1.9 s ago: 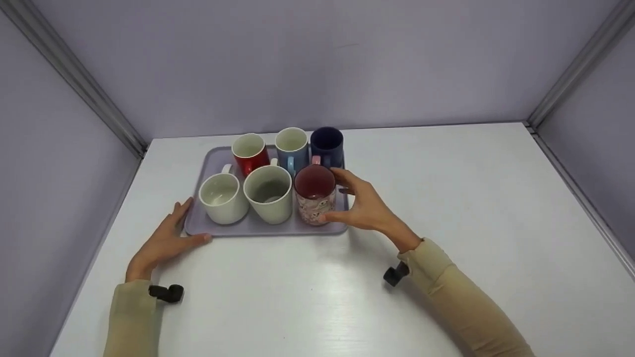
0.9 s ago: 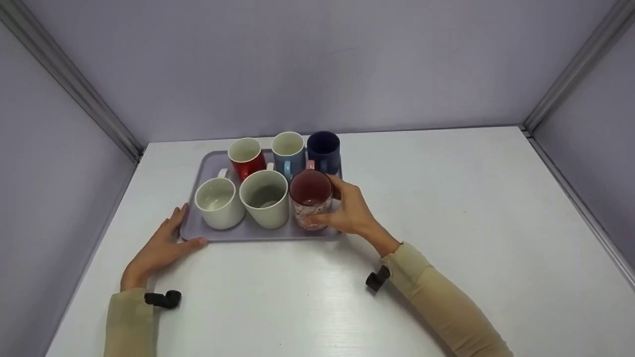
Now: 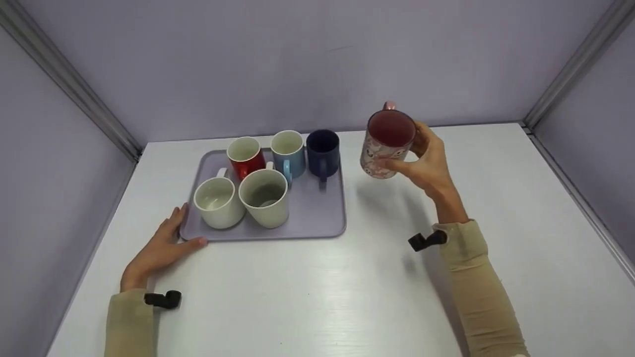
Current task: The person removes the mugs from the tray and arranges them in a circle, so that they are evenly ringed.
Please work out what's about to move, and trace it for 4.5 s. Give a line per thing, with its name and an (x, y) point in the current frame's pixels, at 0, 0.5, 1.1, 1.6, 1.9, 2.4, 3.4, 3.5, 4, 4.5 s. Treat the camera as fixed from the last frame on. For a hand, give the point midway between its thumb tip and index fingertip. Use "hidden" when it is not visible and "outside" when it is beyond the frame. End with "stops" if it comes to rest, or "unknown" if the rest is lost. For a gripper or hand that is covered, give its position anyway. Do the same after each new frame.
pink patterned mug: (387, 144) (421, 143) (424, 149) stops
right hand: (387, 142) (419, 139) (424, 142) (424, 144) (424, 144) (424, 145) (413, 128) (401, 130) (337, 157) (298, 176)

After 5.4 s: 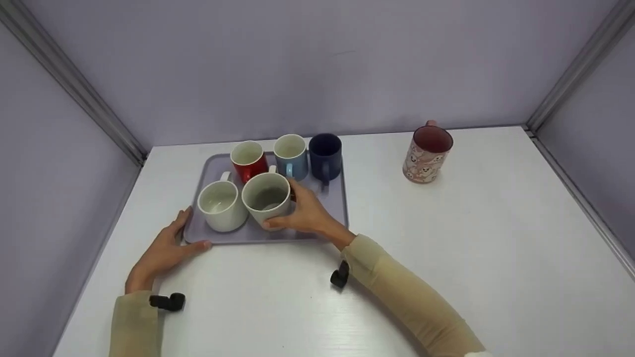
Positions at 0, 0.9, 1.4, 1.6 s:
large white mug: (267, 200) (267, 199) (287, 186) (306, 181)
right hand: (270, 200) (268, 200) (288, 189) (306, 184)

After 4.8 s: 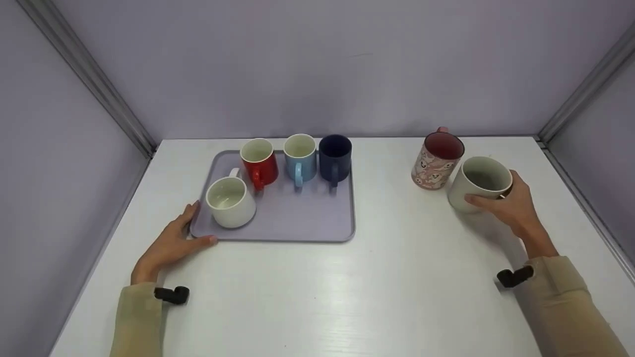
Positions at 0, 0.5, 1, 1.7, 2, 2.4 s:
right hand: (479, 182) (477, 182) (476, 180) (484, 173) (489, 159) (408, 143)

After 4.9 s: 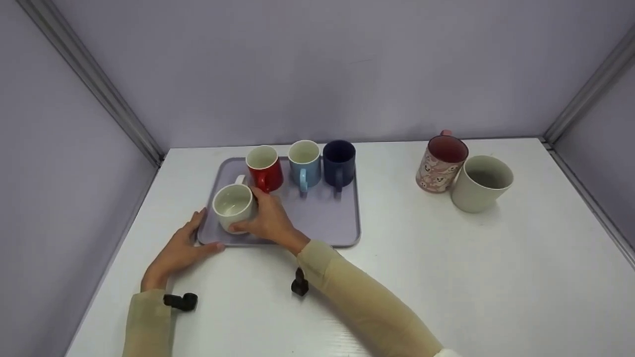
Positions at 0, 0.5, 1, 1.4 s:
short white mug: (235, 208) (234, 208) (238, 195) (281, 189)
right hand: (238, 207) (237, 206) (244, 194) (284, 190)

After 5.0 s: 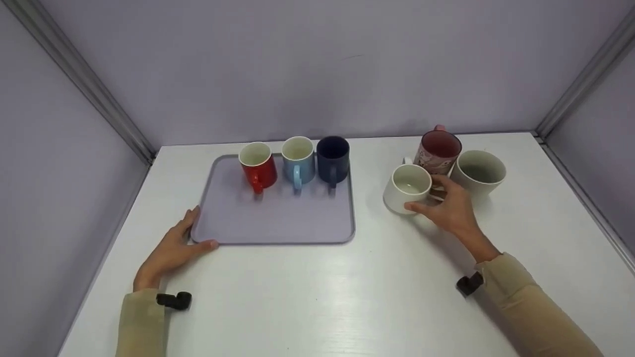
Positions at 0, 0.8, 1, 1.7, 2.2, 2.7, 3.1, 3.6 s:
navy blue mug: (333, 160) (333, 160) (333, 160) (333, 160) (333, 160) (331, 159) (332, 159) (342, 146)
right hand: (417, 192) (415, 185) (414, 185) (373, 170) (331, 177) (328, 178) (330, 176) (345, 165)

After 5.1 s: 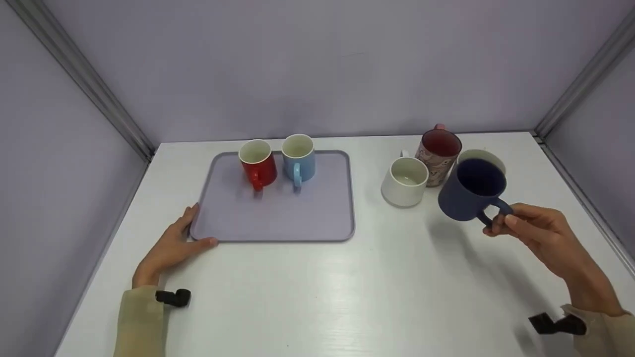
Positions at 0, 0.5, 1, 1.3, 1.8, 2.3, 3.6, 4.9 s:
navy blue mug: (471, 189) (477, 210) (472, 215) (471, 216) (477, 215) stops
right hand: (498, 221) (499, 236) (496, 241) (497, 242) (504, 240) (508, 239) (496, 201) (293, 178)

